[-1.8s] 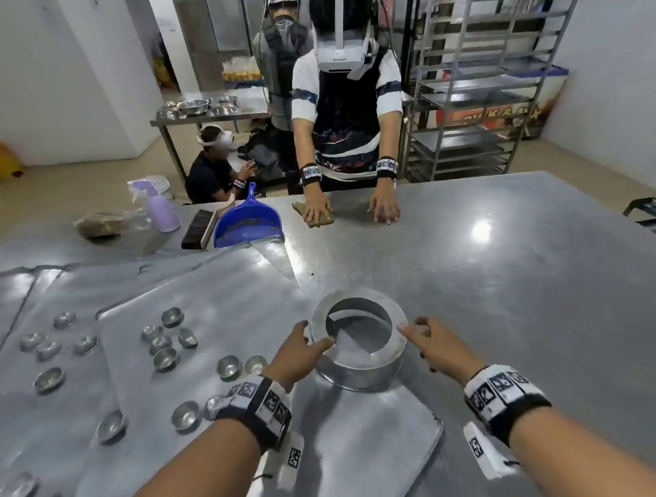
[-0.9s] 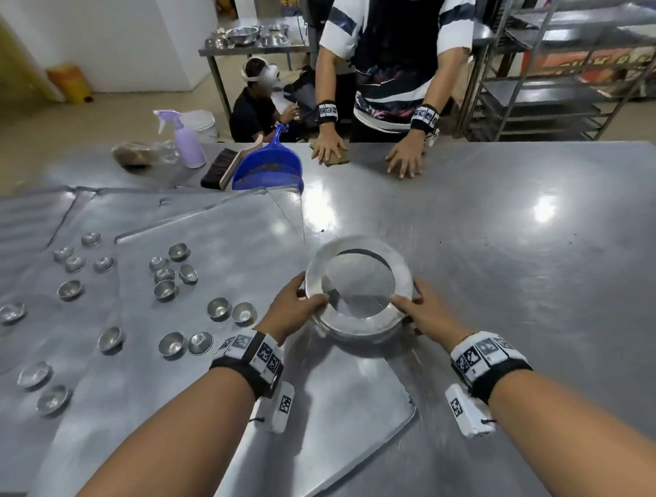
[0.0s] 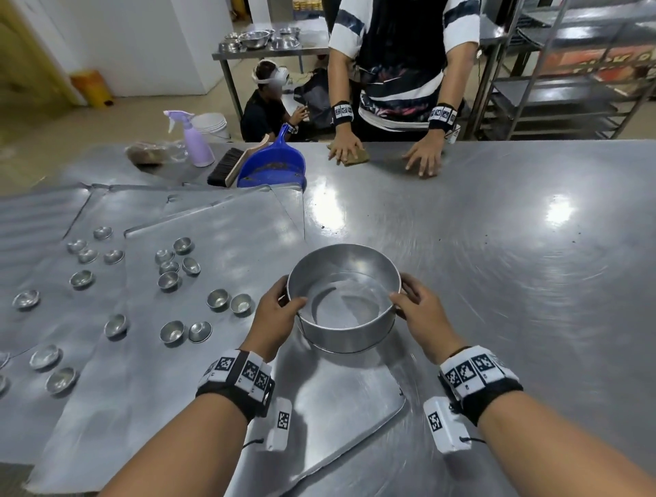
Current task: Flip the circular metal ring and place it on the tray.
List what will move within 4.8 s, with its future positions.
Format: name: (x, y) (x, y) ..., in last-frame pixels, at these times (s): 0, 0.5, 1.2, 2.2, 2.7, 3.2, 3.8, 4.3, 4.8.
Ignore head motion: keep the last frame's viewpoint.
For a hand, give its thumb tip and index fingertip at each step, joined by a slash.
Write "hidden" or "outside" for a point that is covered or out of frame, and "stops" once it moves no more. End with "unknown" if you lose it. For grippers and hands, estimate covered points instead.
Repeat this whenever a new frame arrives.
circular metal ring pan: (343, 297) (342, 312) (348, 314) hidden hidden hidden hidden hidden hidden
flat round metal disc: (20, 326) (20, 326) (20, 326) (20, 326) (20, 326) (18, 322) (13, 323) (13, 319) (1, 318)
small metal cup: (27, 299) (27, 299) (27, 299) (27, 299) (27, 299) (27, 299) (35, 300) (66, 302) (64, 302)
left hand: (304, 300)/(308, 278) (299, 316)/(300, 297) (284, 322)/(275, 313) outside outside outside outside outside outside
right hand: (389, 292)/(390, 276) (388, 322)/(388, 299) (351, 310)/(358, 290) (5, 364)/(26, 355) (33, 317)/(57, 303) (34, 315)/(57, 305) (22, 308)/(42, 290) (51, 311)/(77, 293) outside

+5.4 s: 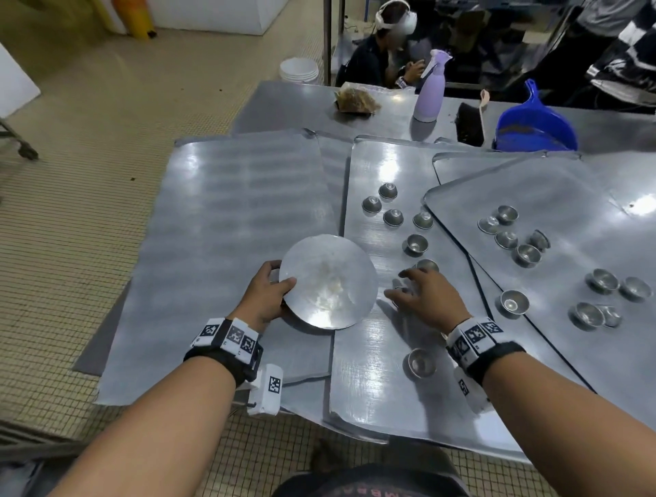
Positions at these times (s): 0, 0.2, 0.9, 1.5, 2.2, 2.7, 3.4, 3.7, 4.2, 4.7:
flat round metal disc: (328, 282) (334, 275) (418, 252) outside outside outside outside outside outside outside
left hand: (295, 278)/(288, 264) (296, 270)/(291, 257) (361, 245)/(363, 244) outside outside outside outside outside outside outside
right hand: (387, 291)/(399, 277) (370, 271)/(383, 279) (476, 261)/(480, 264) outside outside outside outside outside outside outside

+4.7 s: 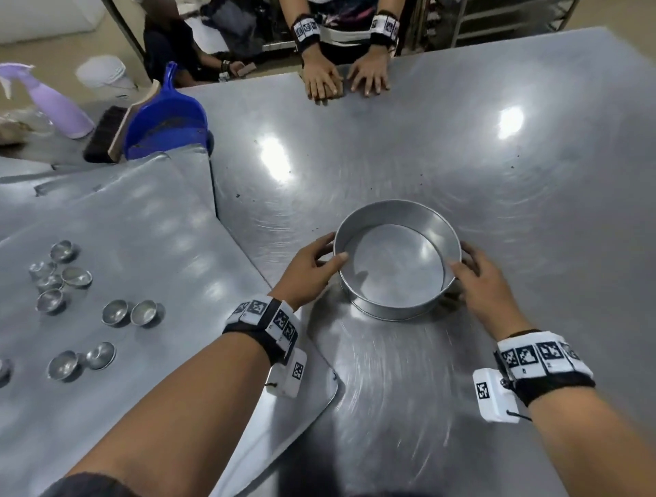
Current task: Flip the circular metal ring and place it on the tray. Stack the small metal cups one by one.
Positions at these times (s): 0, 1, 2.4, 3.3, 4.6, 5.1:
circular metal ring pan: (397, 259) (411, 301) (388, 299) stops
flat round metal disc: (394, 265) (409, 320) (374, 316) stops
small metal cup: (99, 356) (99, 356) (99, 356) (110, 370) (70, 401) (80, 391)
small metal cup: (145, 313) (145, 313) (145, 313) (144, 319) (140, 331) (140, 331)
left hand: (345, 252)/(339, 228) (358, 309)/(348, 280) (88, 385)/(85, 361) (100, 384)/(104, 366) (72, 418)/(59, 399) (75, 408)/(72, 384)
right hand: (451, 261)/(451, 244) (475, 314)/(475, 298) (144, 342)/(151, 301) (136, 333)/(142, 305) (131, 347)/(140, 312) (131, 349)/(137, 311)

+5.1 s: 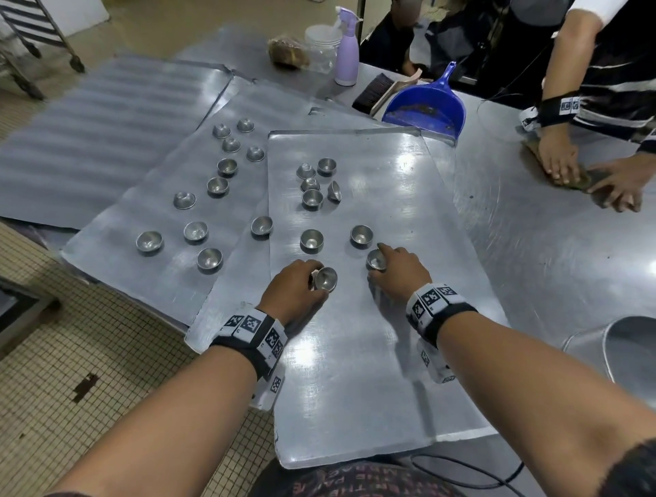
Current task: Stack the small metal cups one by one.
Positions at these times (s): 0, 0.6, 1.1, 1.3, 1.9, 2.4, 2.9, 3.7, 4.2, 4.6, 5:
small metal cup: (324, 279) (333, 289) (341, 295) (339, 293) (320, 310) (293, 268) (288, 263) (265, 260) (253, 262) (259, 264) (275, 261)
small metal cup: (376, 260) (376, 268) (395, 281) (401, 288) (385, 297) (348, 272) (313, 255) (266, 258) (253, 261) (260, 262) (275, 260)
small metal cup: (312, 241) (312, 241) (312, 241) (312, 241) (312, 241) (312, 241) (312, 241) (312, 241) (311, 240) (297, 245) (281, 260)
left hand: (327, 289)/(324, 269) (326, 285)/(330, 279) (333, 288)/(333, 287) (338, 299)/(340, 292) (330, 321)/(327, 304) (298, 281)/(302, 268) (289, 274)/(299, 261) (258, 263)/(267, 257) (251, 272)/(259, 259) (257, 278)/(267, 262) (266, 275)/(283, 259)
right hand: (372, 270)/(381, 243) (372, 276)/(381, 257) (392, 289)/(397, 274) (397, 298)/(402, 282) (375, 314)/(380, 284) (334, 283)/(348, 262) (299, 268)/(314, 241) (285, 249)/(300, 231) (305, 247)/(313, 227) (285, 252)/(300, 232) (270, 273)/(283, 242)

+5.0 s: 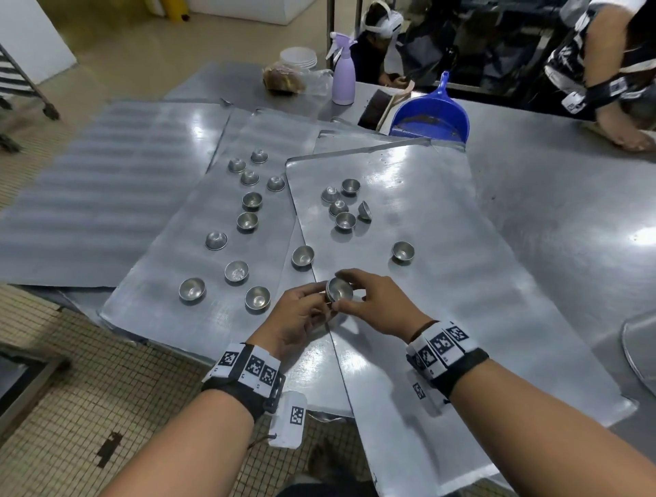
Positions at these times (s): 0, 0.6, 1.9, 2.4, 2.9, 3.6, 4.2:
small metal cup: (336, 293) (332, 292) (324, 295) (298, 299) (256, 310) (257, 312) (264, 311)
small metal cup: (336, 292) (332, 291) (324, 294) (298, 298) (256, 309) (256, 311) (264, 311)
small metal cup: (339, 290) (332, 289) (325, 293) (298, 296) (256, 309) (257, 311) (264, 310)
small metal cup: (403, 252) (401, 252) (326, 291) (300, 295) (260, 308) (260, 309) (269, 309)
small metal cup: (302, 256) (302, 256) (302, 256) (302, 256) (304, 256) (305, 267) (283, 295)
left hand: (330, 309)/(343, 289) (337, 298)/(338, 290) (321, 312)/(331, 292) (289, 302)/(300, 300) (258, 315)/(260, 308) (261, 318)/(262, 308) (263, 326)/(269, 305)
right hand: (333, 305)/(337, 271) (391, 261)/(395, 243) (320, 306)/(323, 277) (295, 301)/(300, 269) (300, 268)/(302, 237) (301, 278)/(305, 260) (275, 314)/(278, 281)

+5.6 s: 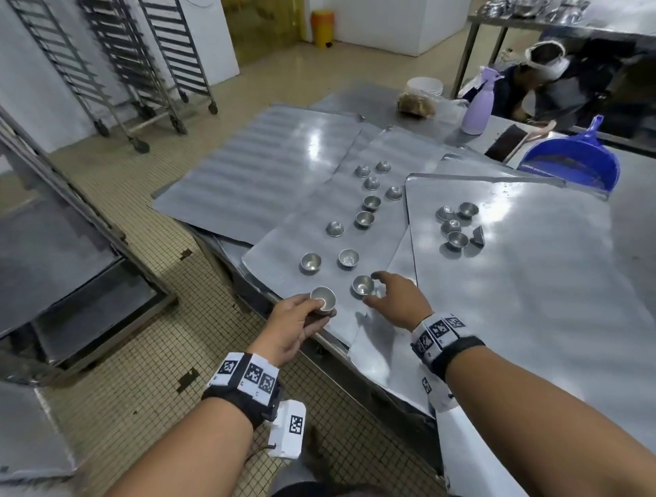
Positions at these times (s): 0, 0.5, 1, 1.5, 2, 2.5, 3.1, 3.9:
small metal cup: (323, 300) (319, 276) (327, 275) (333, 274) (334, 271) (309, 271) (303, 264) (308, 268)
small metal cup: (323, 300) (319, 275) (327, 275) (333, 274) (334, 271) (309, 270) (303, 264) (308, 267)
small metal cup: (323, 299) (319, 275) (327, 274) (333, 273) (334, 271) (309, 270) (303, 263) (308, 267)
small metal cup: (323, 299) (319, 275) (327, 274) (333, 273) (334, 270) (309, 269) (303, 263) (308, 267)
small metal cup: (323, 298) (319, 274) (327, 273) (333, 272) (334, 270) (309, 269) (303, 263) (308, 266)
small metal cup: (363, 286) (363, 285) (369, 287) (358, 267) (337, 271) (311, 270) (306, 264) (310, 268)
left hand: (321, 300)/(326, 301) (319, 276)/(322, 276) (327, 278)/(329, 278) (332, 279)/(336, 277) (323, 279)/(334, 272) (304, 270)/(310, 271) (297, 263)/(303, 264) (305, 270)/(311, 270)
right hand: (363, 297)/(371, 276) (352, 289)/(357, 274) (364, 294)/(369, 285) (346, 276)/(355, 255) (327, 281)/(335, 252) (317, 267)/(327, 246) (345, 265)/(350, 242) (346, 273)/(352, 260)

